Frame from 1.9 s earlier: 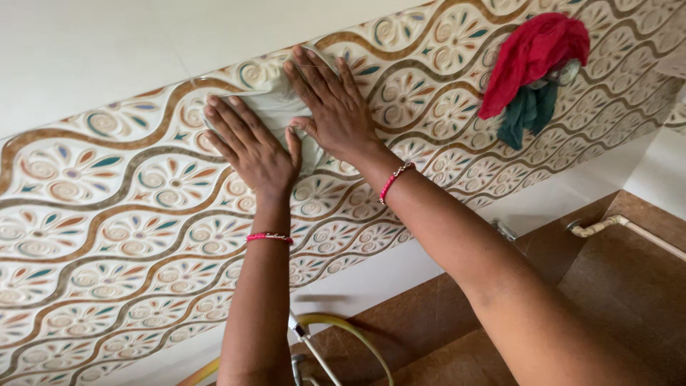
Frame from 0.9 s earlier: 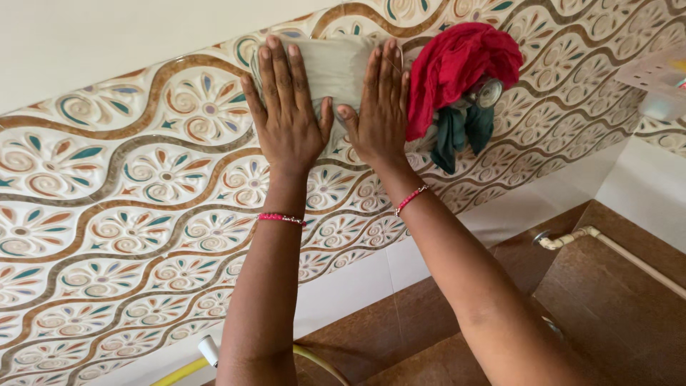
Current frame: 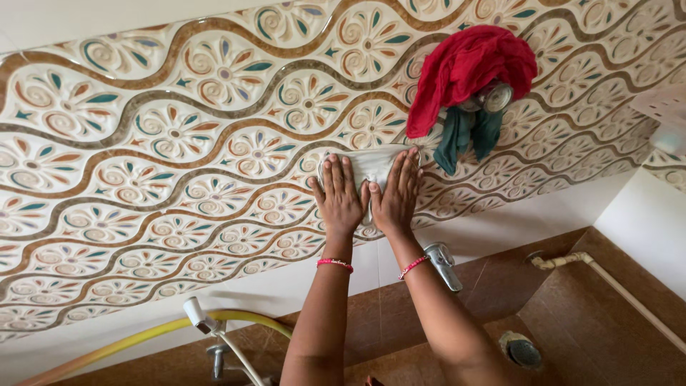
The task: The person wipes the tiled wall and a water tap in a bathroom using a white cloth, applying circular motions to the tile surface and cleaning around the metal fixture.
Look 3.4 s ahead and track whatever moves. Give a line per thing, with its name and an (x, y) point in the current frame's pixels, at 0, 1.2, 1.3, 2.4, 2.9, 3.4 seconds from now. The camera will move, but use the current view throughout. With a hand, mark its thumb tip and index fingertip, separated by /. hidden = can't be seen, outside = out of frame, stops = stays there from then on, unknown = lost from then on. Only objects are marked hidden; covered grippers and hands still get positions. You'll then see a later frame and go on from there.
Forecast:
white cloth: (369, 172) (253, 201) (235, 197) outside outside outside
left hand: (365, 182)/(342, 158) (245, 219)/(218, 200) (231, 219)/(206, 200) outside unknown
right hand: (372, 180)/(405, 153) (239, 223)/(257, 173) (224, 225)/(241, 173) unknown

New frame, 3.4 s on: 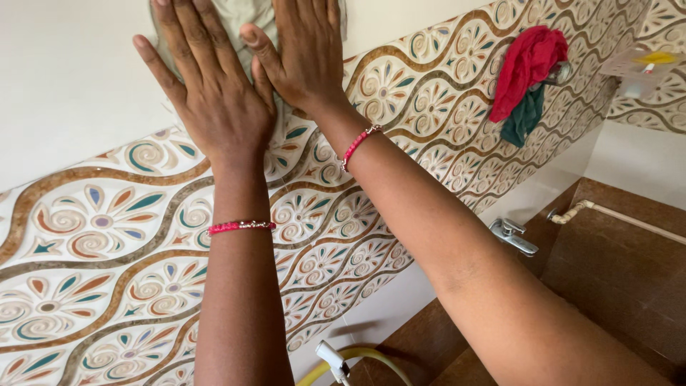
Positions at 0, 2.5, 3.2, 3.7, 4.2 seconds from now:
white cloth: (247, 27) outside outside (275, 25) (295, 66)
left hand: (255, 44)/outside outside outside (287, 41)/outside (299, 93)/(245, 45)
right hand: (245, 34)/outside outside unknown

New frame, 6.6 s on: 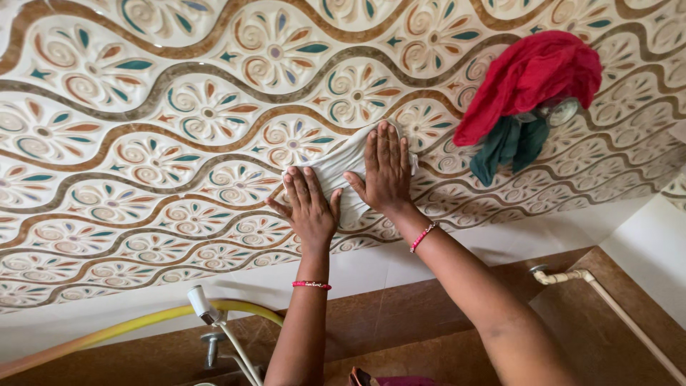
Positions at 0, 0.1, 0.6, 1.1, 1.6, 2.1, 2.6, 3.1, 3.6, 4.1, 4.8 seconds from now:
white cloth: (343, 172) (329, 168) (250, 179) (165, 195) (107, 191) (29, 153) outside (69, 18) (168, 12) (259, 2) (362, 55)
left hand: (338, 189)/(304, 168) (324, 189)/(287, 169) (250, 201)/(201, 188) (169, 215)/(111, 203) (119, 227)/(76, 212) (52, 173)/outside outside (62, 35)/outside (166, 27)/outside (254, 14)/outside (351, 67)/(305, 11)
right hand: (346, 173)/(374, 132) (331, 174)/(356, 131) (253, 187)/(260, 142) (165, 199)/(157, 154) (97, 195)/(75, 149) (23, 178)/outside outside (76, 49)/outside (189, 42)/outside (279, 35)/outside (370, 77)/(430, 20)

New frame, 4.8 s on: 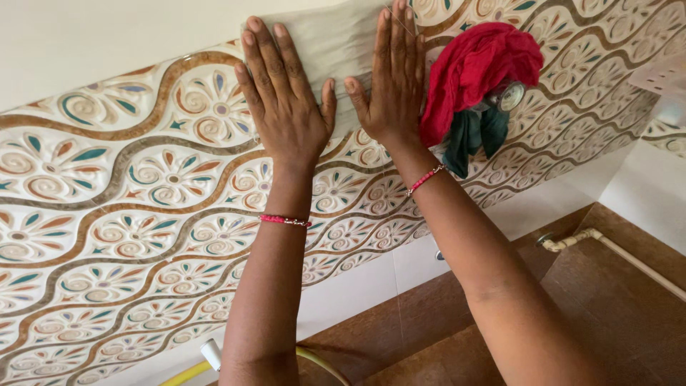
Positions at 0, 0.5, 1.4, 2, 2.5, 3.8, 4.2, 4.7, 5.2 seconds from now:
white cloth: (334, 59) (353, 113) (344, 160) (297, 50) (295, 66) (321, 172) (311, 192) (246, 132) (194, 78)
left hand: (326, 72)/(274, 31) (346, 129)/(305, 97) (338, 174)/(316, 139) (302, 75)/(253, 11) (300, 85)/(254, 37) (318, 185)/(299, 151) (303, 204)/(294, 172) (252, 146)/(229, 103) (208, 89)/(162, 41)
right hand: (346, 78)/(390, 14) (364, 129)/(403, 78) (347, 169)/(376, 128) (300, 82)/(321, 2) (295, 116)/(295, 38) (320, 208)/(320, 150) (302, 223)/(311, 167) (238, 177)/(248, 93) (174, 118)/(186, 31)

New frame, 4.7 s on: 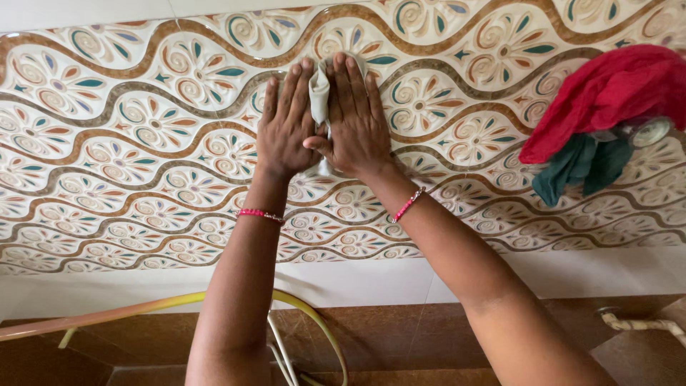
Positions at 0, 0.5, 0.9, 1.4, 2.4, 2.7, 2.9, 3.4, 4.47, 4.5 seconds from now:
white cloth: (320, 102) (291, 43) (298, 71) (310, 127) (305, 131) (292, 71) (272, 61) (158, 37) outside outside
left hand: (322, 116)/(313, 73) (300, 56)/(274, 5) (304, 90)/(267, 53) (311, 145)/(288, 114) (307, 154)/(288, 114) (299, 105)/(263, 43) (283, 89)/(235, 23) (179, 64)/outside outside outside
right hand: (303, 140)/(332, 67) (266, 75)/(296, 0) (289, 117)/(310, 35) (300, 165)/(319, 99) (293, 159)/(317, 99) (279, 106)/(308, 31) (257, 93)/(288, 11) (148, 79)/outside outside outside

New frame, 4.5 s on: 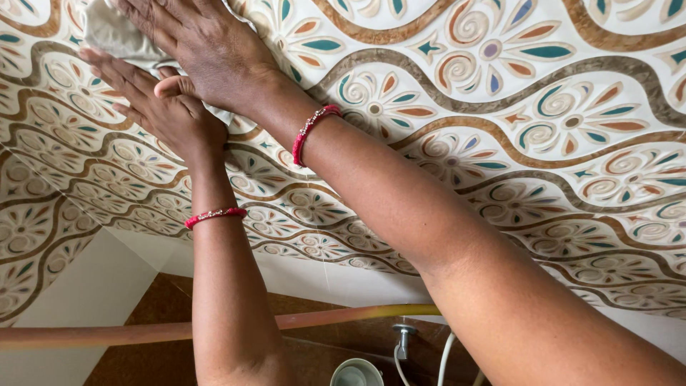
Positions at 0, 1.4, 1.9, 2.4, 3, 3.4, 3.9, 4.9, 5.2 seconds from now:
white cloth: (145, 45) (285, 229) (347, 229) (442, 235) (484, 235) (407, 246) (302, 255) (154, 231) (87, 169)
left hand: (163, 83)/(109, 60) (311, 239)/(284, 253) (362, 237)/(329, 251) (457, 249)/(413, 253) (488, 250)/(440, 242) (425, 268)/(380, 242) (321, 270)/(292, 248) (185, 239)/(158, 234) (114, 198)/(84, 197)
right hand: (157, 98)/(120, 2) (308, 253)/(267, 226) (370, 247)/(336, 224) (477, 264)/(444, 236) (521, 259)/(486, 226) (429, 268)/(391, 242) (328, 269)/(290, 248) (161, 254)/(118, 221) (108, 200)/(51, 152)

